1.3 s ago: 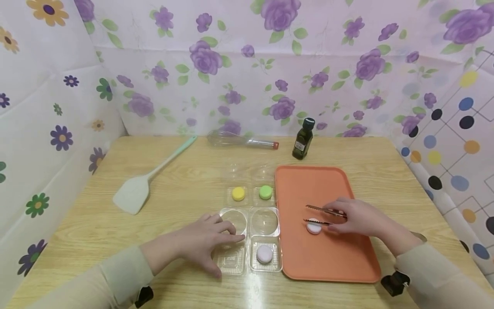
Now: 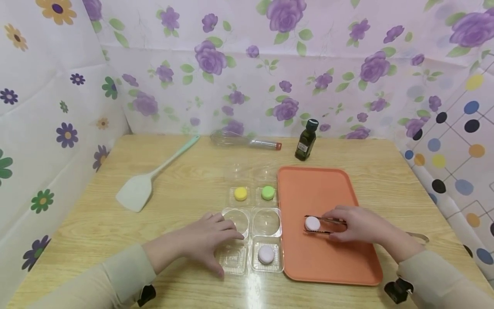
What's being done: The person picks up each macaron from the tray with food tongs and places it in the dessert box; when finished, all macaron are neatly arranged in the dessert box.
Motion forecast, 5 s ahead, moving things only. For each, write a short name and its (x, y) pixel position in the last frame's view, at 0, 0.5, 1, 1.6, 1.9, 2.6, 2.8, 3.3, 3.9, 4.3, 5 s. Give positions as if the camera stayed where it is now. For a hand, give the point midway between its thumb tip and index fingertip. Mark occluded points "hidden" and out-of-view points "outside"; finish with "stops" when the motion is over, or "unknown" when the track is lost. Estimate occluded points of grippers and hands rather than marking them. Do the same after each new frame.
metal food tongs: (363, 230) (353, 225) (329, 225) (308, 236) (299, 241) (285, 238) (284, 238) (284, 239) (283, 239) (286, 239) (304, 233)
pale pink macaron: (313, 224) (302, 219) (278, 223) (258, 243) (250, 250) (235, 251) (234, 251) (234, 253) stops
right hand: (320, 226) (310, 222) (288, 224) (270, 240) (262, 247) (247, 247) (246, 248) (247, 250) (247, 249) (248, 248) (266, 238)

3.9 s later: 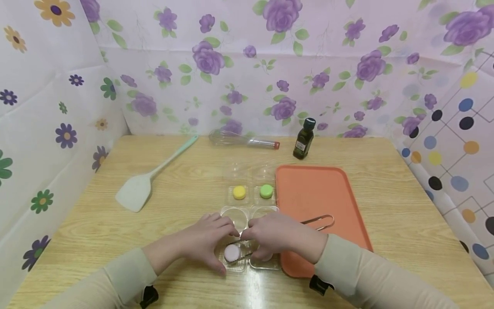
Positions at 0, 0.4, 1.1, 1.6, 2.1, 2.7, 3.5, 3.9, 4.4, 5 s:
metal food tongs: (282, 237) (284, 237) (302, 230) (319, 225) (342, 217) (360, 212) (380, 211) (386, 214) (385, 217) (384, 222)
right hand: (246, 247) (247, 246) (264, 235) (280, 226) (302, 212) (321, 200) (348, 189) (356, 190) (361, 194) (362, 196)

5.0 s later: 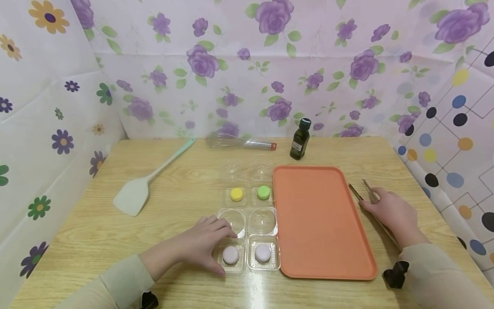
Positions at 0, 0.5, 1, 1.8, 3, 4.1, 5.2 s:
left hand: (229, 253) (229, 253) (229, 251) (243, 220) (254, 215) (251, 214) (251, 207)
right hand: (359, 195) (360, 195) (357, 189) (320, 193) (273, 215) (270, 214) (271, 206)

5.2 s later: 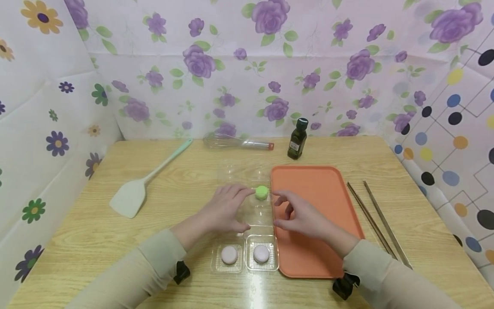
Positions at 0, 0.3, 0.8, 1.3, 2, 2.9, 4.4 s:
left hand: (249, 207) (249, 207) (249, 208) (250, 209) (252, 209) (252, 211) (257, 216)

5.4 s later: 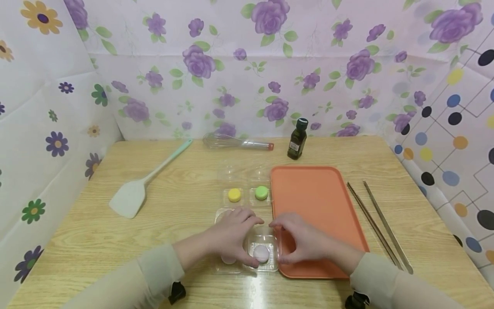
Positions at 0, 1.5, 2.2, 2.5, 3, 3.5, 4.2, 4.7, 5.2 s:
left hand: (258, 240) (256, 247) (254, 248) stops
right hand: (271, 240) (265, 249) (265, 248) (265, 249) (265, 248) (263, 247) stops

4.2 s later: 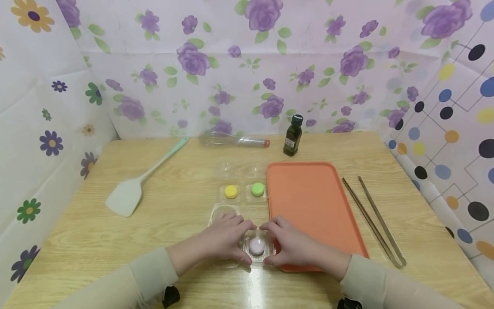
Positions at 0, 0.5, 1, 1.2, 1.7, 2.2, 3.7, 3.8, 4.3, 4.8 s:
left hand: (250, 244) (251, 241) (249, 244) (250, 243) (252, 216) (249, 191) (248, 166) (248, 166) (249, 163) (249, 161)
right hand: (259, 243) (258, 240) (257, 240) (258, 240) (265, 216) (268, 192) (260, 167) (259, 167) (261, 164) (263, 156)

